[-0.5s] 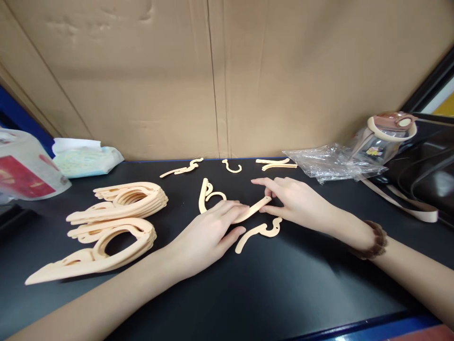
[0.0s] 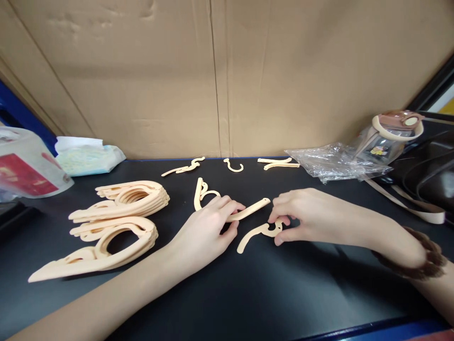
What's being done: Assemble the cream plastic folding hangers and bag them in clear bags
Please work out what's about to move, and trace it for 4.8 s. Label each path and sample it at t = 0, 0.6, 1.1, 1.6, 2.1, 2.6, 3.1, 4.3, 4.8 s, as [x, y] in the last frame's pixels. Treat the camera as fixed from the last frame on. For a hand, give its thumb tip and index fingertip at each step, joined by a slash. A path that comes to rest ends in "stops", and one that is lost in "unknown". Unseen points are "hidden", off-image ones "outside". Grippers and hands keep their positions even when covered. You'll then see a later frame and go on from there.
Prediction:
cream folding hanger with hook: [216, 203] [214, 207] [206, 200] [207, 203] [205, 211] [203, 213] [204, 214] [201, 217] [200, 217]
cream notched hanger end piece: [260, 231] [264, 181] [263, 200] [280, 201] [283, 204] [283, 203] [288, 218] [287, 218] [283, 221]
left hand: [232, 223]/[245, 215] [244, 230]/[240, 217] [244, 214]/[241, 222] [259, 206]/[253, 224] [256, 219]/[252, 224] [255, 217]/[251, 225] [257, 222]/[253, 229] [258, 222]/[261, 224] [258, 225]/[261, 226]
right hand: [275, 235]/[278, 229] [267, 196]/[271, 200] [254, 216]/[265, 229] [265, 211]/[261, 208] [272, 208]/[271, 212] [273, 212]/[272, 215] [279, 230]/[276, 225] [274, 230]/[276, 222] [275, 227]/[275, 223]

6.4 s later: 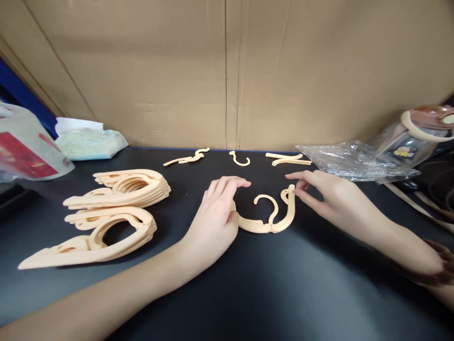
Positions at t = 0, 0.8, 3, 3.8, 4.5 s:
cream folding hanger with hook: [268, 220] [270, 217] [90, 244] stops
cream hanger hook: [239, 161] [239, 161] [239, 161] [251, 180] [252, 220]
cream curved hanger arm: [291, 162] [291, 162] hidden [265, 177] [266, 198]
cream curved hanger arm: [284, 156] [284, 156] [284, 156] [263, 169] [277, 195]
cream notched hanger end piece: [180, 160] [180, 160] [180, 160] [212, 181] [223, 197]
cream notched hanger end piece: [196, 155] [196, 155] [196, 155] [235, 171] [231, 189]
left hand: [223, 214]/[251, 189] [270, 236]/[262, 196] [179, 180]/[184, 163] [254, 199]/[242, 181] [224, 205]/[221, 210]
right hand: [296, 190]/[286, 181] [286, 234]/[266, 193] [284, 180]/[273, 167] [265, 176]/[263, 177] [274, 201]/[270, 194]

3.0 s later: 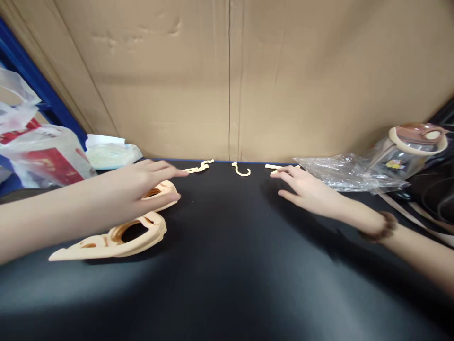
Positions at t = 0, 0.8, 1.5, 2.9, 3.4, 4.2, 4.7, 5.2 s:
cream hanger hook: [240, 171] [251, 189] [251, 225] [251, 225] [251, 225] [277, 265] [278, 217] [273, 234]
cream curved hanger arm: hidden [264, 186] [264, 206] [270, 206] [264, 209] [250, 216] [247, 234] [246, 244]
cream curved hanger arm: [277, 168] [261, 179] [273, 203] [279, 207] [266, 199] [277, 205] stops
cream notched hanger end piece: [190, 170] [216, 190] [225, 204] hidden [210, 207] stops
cream notched hanger end piece: [203, 166] [237, 181] [233, 197] [231, 208] stops
left hand: [189, 189]/[193, 174] [253, 207]/[243, 191] [226, 211]/[223, 215] [236, 212]/[242, 201] [267, 248]/[275, 236] [255, 220]/[246, 224] [266, 248]/[248, 246] [266, 249]/[250, 256]
right hand: [281, 190]/[271, 178] [263, 186]/[263, 186] [271, 209]/[268, 202] [287, 199]/[289, 198] [291, 212]/[299, 224] [291, 302]/[272, 284] [276, 238]/[272, 226] [270, 262]/[270, 250]

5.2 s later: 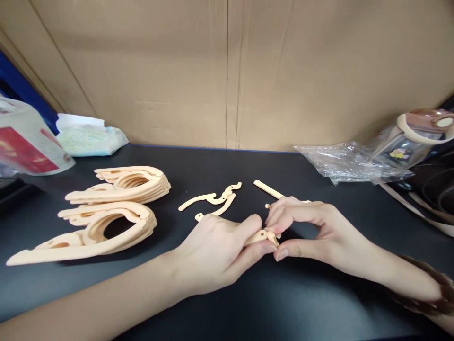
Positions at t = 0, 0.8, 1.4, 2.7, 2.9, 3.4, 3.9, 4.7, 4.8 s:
cream hanger hook: [274, 227] [275, 230] [290, 254] [267, 189] [254, 172] [235, 172] [239, 178] [252, 190] [253, 191]
cream curved hanger arm: [245, 238] [246, 237] [231, 235] [222, 219] [232, 211] [217, 226] [219, 235] [214, 249] [214, 252]
cream curved hanger arm: [275, 194] [275, 194] [275, 194] [282, 196] [286, 180] [286, 212] [275, 211] [275, 219] [275, 221]
left hand: [268, 245]/[250, 252] [281, 257]/[255, 251] [288, 297]/[248, 259] [256, 229]/[254, 233] [250, 211]/[249, 216] [244, 194]/[250, 194] [251, 203]/[257, 206] [253, 206]/[264, 208] [253, 207]/[265, 209]
right hand: [274, 260]/[273, 246] [277, 257]/[271, 250] [274, 282]/[276, 274] [284, 197]/[281, 193] [293, 184]/[290, 184] [286, 194]/[288, 211] [272, 222]/[279, 218] [276, 231]/[285, 226] [275, 231]/[286, 227]

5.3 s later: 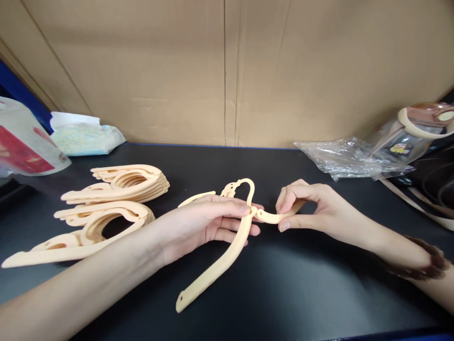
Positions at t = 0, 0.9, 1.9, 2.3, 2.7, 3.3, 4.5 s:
cream hanger hook: [250, 188] [243, 185] [268, 173] [274, 169] [272, 170] [281, 170] [291, 175]
cream curved hanger arm: [220, 265] [218, 265] [248, 196] [258, 195] [259, 206] [265, 203] [274, 214]
cream curved hanger arm: [278, 218] [279, 217] [283, 196] [294, 185] [315, 188] [320, 190] [327, 203]
cream notched hanger end piece: [199, 196] [199, 196] [215, 196] [220, 196] [220, 196] [231, 198] [241, 222]
left hand: [254, 209]/[267, 208] [258, 214]/[263, 219] [235, 201]/[236, 207] [230, 194]/[233, 185] [231, 195]/[233, 189] [236, 203]/[237, 206] [256, 224]/[244, 226]
right hand: [275, 226]/[285, 223] [275, 218]/[285, 221] [280, 198]/[287, 181] [296, 185]/[292, 179] [271, 210]/[257, 197] [268, 208]/[267, 210] [267, 219]/[267, 221]

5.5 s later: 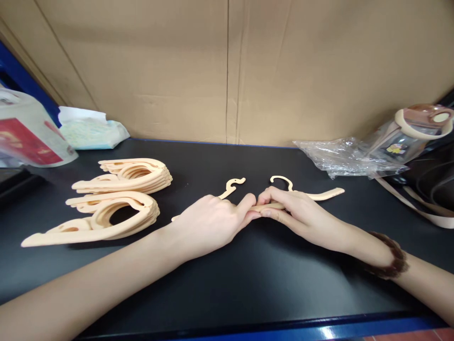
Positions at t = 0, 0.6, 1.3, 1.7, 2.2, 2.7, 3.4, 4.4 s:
cream hanger hook: [284, 181] [287, 157] [279, 176] [276, 177] hidden hidden [256, 189] [215, 187]
cream curved hanger arm: [271, 207] [259, 191] [256, 203] [251, 194] [260, 182] [260, 178] [244, 202] [199, 189]
cream curved hanger arm: [319, 196] [306, 195] [294, 193] [303, 192] [313, 191] [323, 189] [284, 207] [256, 223]
cream notched hanger end piece: [216, 213] [200, 165] [235, 196] [233, 185] [246, 173] [247, 169] [235, 185] [208, 177]
cream notched hanger end piece: [230, 189] [230, 189] [230, 189] [230, 189] [233, 188] [233, 186] [283, 233] [290, 239]
left hand: [257, 216]/[243, 212] [224, 190]/[236, 192] [242, 210]/[253, 191] [222, 189]/[229, 181] [221, 204]/[224, 206] [225, 205]/[229, 204] [243, 226]/[272, 222] [254, 231]/[253, 211]
right hand: [262, 210]/[259, 212] [272, 200]/[276, 188] [266, 207]/[265, 181] [272, 197]/[277, 197] [279, 187]/[281, 181] [280, 182]/[276, 187] [272, 200]/[264, 199] [277, 216]/[306, 213]

